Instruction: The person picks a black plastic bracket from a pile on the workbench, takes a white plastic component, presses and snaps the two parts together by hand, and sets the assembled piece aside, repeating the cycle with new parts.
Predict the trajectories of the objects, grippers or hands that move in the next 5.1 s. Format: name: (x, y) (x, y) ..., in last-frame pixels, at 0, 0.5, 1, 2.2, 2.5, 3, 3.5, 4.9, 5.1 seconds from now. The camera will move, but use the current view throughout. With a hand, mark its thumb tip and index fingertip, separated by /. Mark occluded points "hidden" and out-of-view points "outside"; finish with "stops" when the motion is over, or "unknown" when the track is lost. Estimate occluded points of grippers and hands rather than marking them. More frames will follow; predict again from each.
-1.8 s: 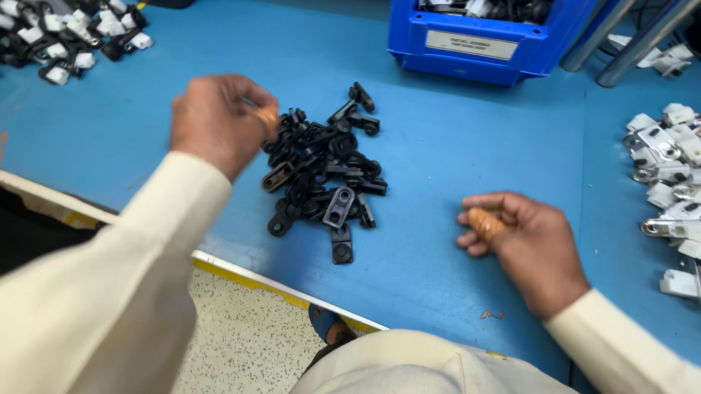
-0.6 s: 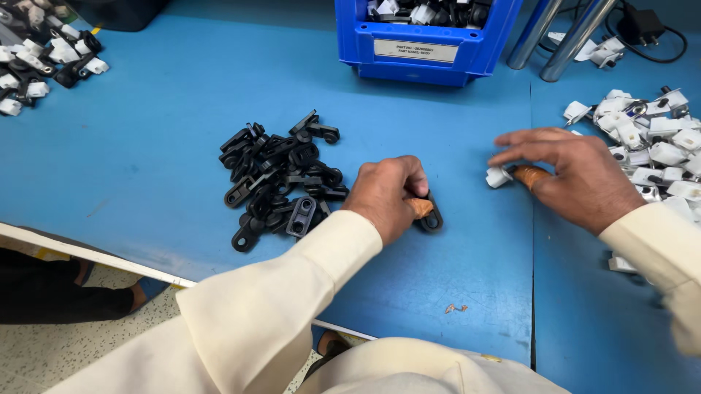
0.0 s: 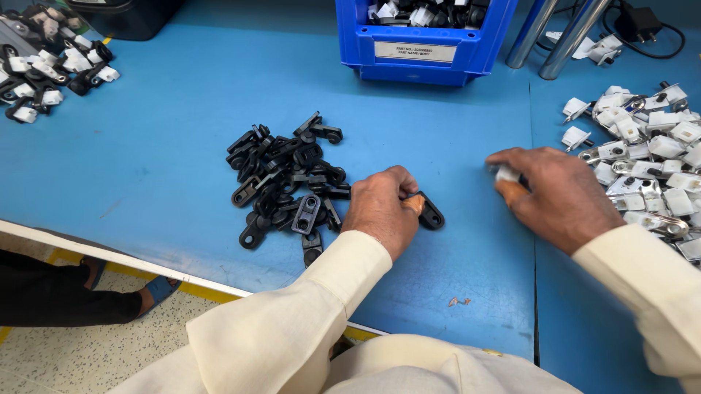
black plastic bracket: (427, 211) (428, 216) (427, 216) (469, 223) (462, 221) (464, 219) (462, 215) stops
white plastic component with metal plate: (506, 174) (503, 183) (461, 181) (472, 203) (463, 210) (459, 200) (458, 197) (460, 209) (460, 214)
left hand: (411, 209)/(412, 190) (409, 215)/(404, 197) (417, 209)/(407, 204) (442, 214)/(440, 214) (439, 206)/(442, 216) (441, 220)/(436, 217) (443, 218)/(438, 222) (452, 222)/(452, 228) (448, 220)/(456, 226)
right hand: (500, 188)/(492, 158) (487, 184)/(508, 172) (453, 191)/(463, 164) (470, 211)/(471, 193) (476, 219)/(465, 195) (462, 210)/(457, 187) (474, 208)/(453, 184) (459, 200)/(461, 207) (460, 199)/(459, 207)

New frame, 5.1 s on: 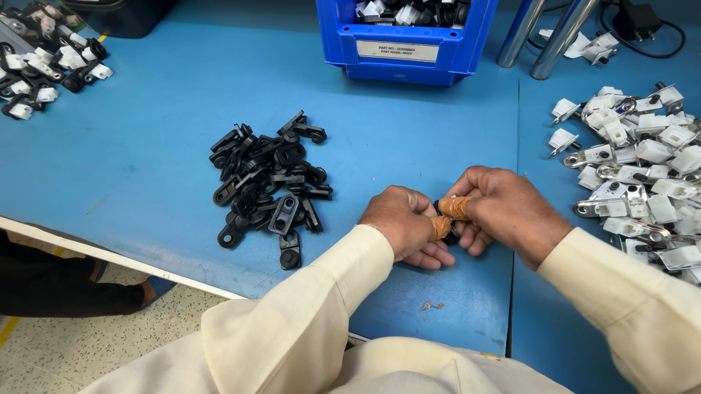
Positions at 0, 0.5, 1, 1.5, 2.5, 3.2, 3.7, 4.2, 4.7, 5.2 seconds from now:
black plastic bracket: (446, 220) (430, 209) (432, 213) (426, 211) (435, 202) (439, 206) (450, 219) (460, 214) (456, 207) (467, 201)
white plastic component with metal plate: (448, 216) (431, 204) (431, 206) (423, 205) (432, 198) (437, 201) (452, 218) (460, 213) (457, 206) (469, 198)
left hand: (436, 221)/(444, 227) (421, 221)/(428, 222) (435, 223)/(426, 215) (422, 225)/(423, 221) (437, 219)/(430, 215) (446, 224)/(438, 210) (439, 230)/(446, 210) (459, 230)/(455, 220) (451, 218)/(451, 211) (465, 199)/(464, 205)
right hand: (448, 200)/(448, 208) (454, 184)/(454, 204) (446, 203)/(446, 217) (450, 214)/(444, 223) (470, 209)/(456, 217) (465, 211)/(459, 217) (484, 194)/(468, 212) (489, 192)/(475, 209) (483, 203)/(465, 215) (492, 210)/(482, 204)

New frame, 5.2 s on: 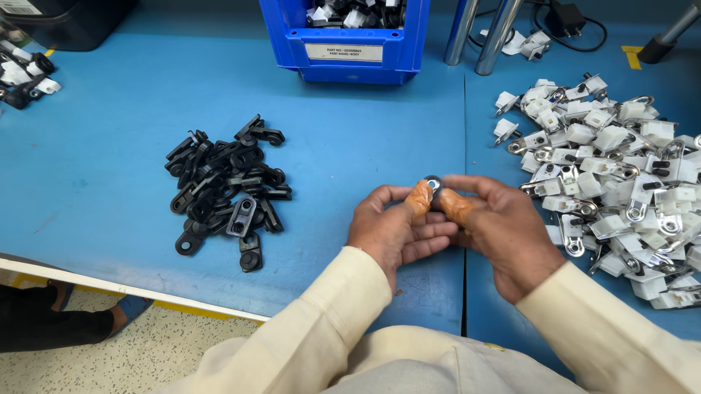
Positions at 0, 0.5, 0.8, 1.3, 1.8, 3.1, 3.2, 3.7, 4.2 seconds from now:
black plastic bracket: (428, 193) (420, 190) (407, 190) hidden hidden hidden hidden hidden hidden
white plastic component with metal plate: (429, 189) (421, 182) (409, 181) hidden hidden hidden hidden hidden hidden
black plastic bracket: (268, 136) (268, 136) (268, 136) (268, 136) (268, 136) (353, 182) (355, 185) (386, 208) (393, 206)
white plastic component with metal plate: (505, 102) (505, 102) (505, 102) (505, 102) (505, 102) (499, 91) (460, 120) (444, 154) (437, 170)
left hand: (424, 190)/(426, 197) (425, 206)/(412, 184) (413, 204)/(394, 182) (322, 187)/(314, 157) (201, 113)/(196, 104) (374, 200)/(371, 176) (377, 201)/(371, 182) (393, 204)/(381, 201) (396, 205)/(387, 202)
right hand: (451, 200)/(443, 194) (443, 178)/(431, 174) (430, 180)/(423, 173) (424, 13)/(408, 15) (399, 227)/(394, 223) (501, 98)/(508, 81) (470, 127)/(469, 111) (447, 166)/(458, 146) (453, 188)/(451, 164)

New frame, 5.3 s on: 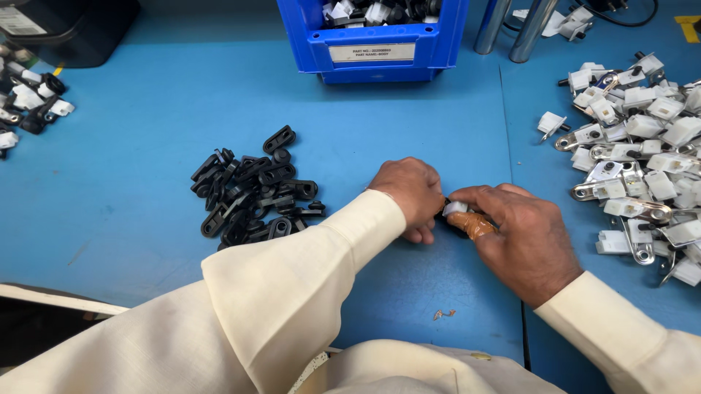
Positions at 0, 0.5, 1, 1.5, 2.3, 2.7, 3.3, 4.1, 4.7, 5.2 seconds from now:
black plastic bracket: (455, 217) (455, 214) (453, 214) (449, 214) (447, 217) (436, 219) (438, 212) (438, 209) (433, 199) (435, 197)
white plastic component with metal plate: (456, 208) (458, 198) (454, 196) (449, 192) (451, 211) (438, 215) (436, 205) (436, 204) (429, 194) (432, 194)
left hand: (433, 196)/(439, 206) (444, 226)/(439, 219) (436, 216)/(439, 219) (432, 194)/(440, 202) (439, 220)/(442, 226) (433, 218)/(431, 224) (436, 219)/(440, 222) (438, 217)/(436, 221) (435, 208)/(430, 213) (439, 212)/(440, 213)
right hand: (479, 225)/(454, 192) (463, 208)/(461, 186) (470, 200)/(453, 185) (459, 197)/(450, 177) (456, 193)/(452, 198) (432, 196)/(445, 199) (456, 201)/(451, 209) (466, 209)/(448, 198) (471, 218)/(454, 202) (469, 192)/(448, 204)

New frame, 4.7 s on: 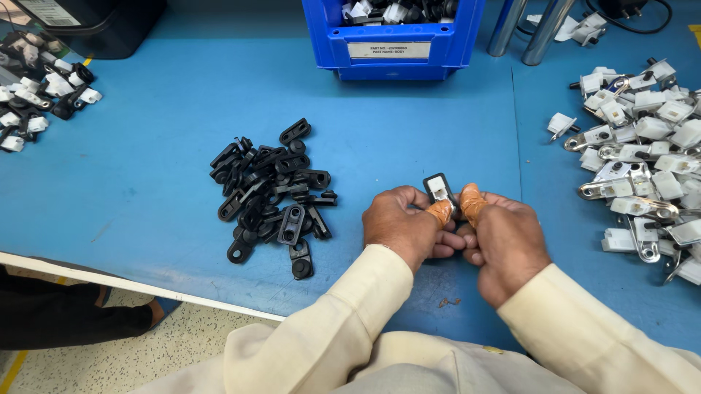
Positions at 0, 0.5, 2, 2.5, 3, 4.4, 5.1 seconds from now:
black plastic bracket: (441, 196) (443, 193) (470, 207) (479, 198) (478, 199) (447, 185) (414, 143)
white plastic component with metal plate: (438, 189) (440, 189) (471, 206) (480, 196) (480, 196) (452, 186) (416, 137)
left hand: (442, 206)/(438, 210) (447, 209)/(447, 210) (462, 218)/(466, 204) (474, 209)/(475, 207) (469, 209)/(473, 205) (447, 201)/(437, 187) (394, 190)/(386, 175)
right hand: (478, 218)/(462, 201) (477, 191)/(456, 203) (517, 186)/(498, 195) (522, 187)/(496, 200) (515, 192)/(494, 206) (470, 184)/(466, 177) (436, 118)/(430, 111)

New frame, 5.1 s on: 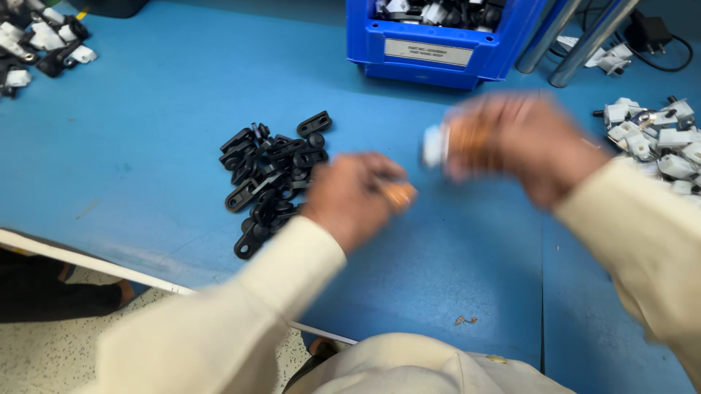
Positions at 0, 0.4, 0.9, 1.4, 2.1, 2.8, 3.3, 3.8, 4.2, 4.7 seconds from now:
black plastic bracket: (314, 124) (319, 123) (332, 109) (433, 216) (435, 221) (441, 223) (458, 225) (471, 232) (471, 226) (468, 224)
white plastic component with metal plate: (584, 152) (584, 152) (583, 149) (494, 187) (486, 189) (470, 192) (492, 197) (486, 213) (481, 206) (477, 209)
left hand: (406, 197)/(397, 180) (315, 120)/(305, 96) (334, 116)/(327, 103) (432, 203)/(423, 203) (427, 218)/(422, 201) (433, 212)/(422, 213) (449, 211)/(435, 219) (446, 219)/(435, 233) (441, 211)/(441, 235) (448, 202)/(444, 220)
right hand: (459, 130)/(451, 120) (500, 167)/(494, 155) (566, 169)/(574, 133) (490, 192)/(484, 176) (473, 189)/(487, 177) (468, 206)/(477, 184) (491, 213)/(487, 190) (475, 222)/(484, 199) (474, 219)/(478, 193) (484, 225)/(478, 198)

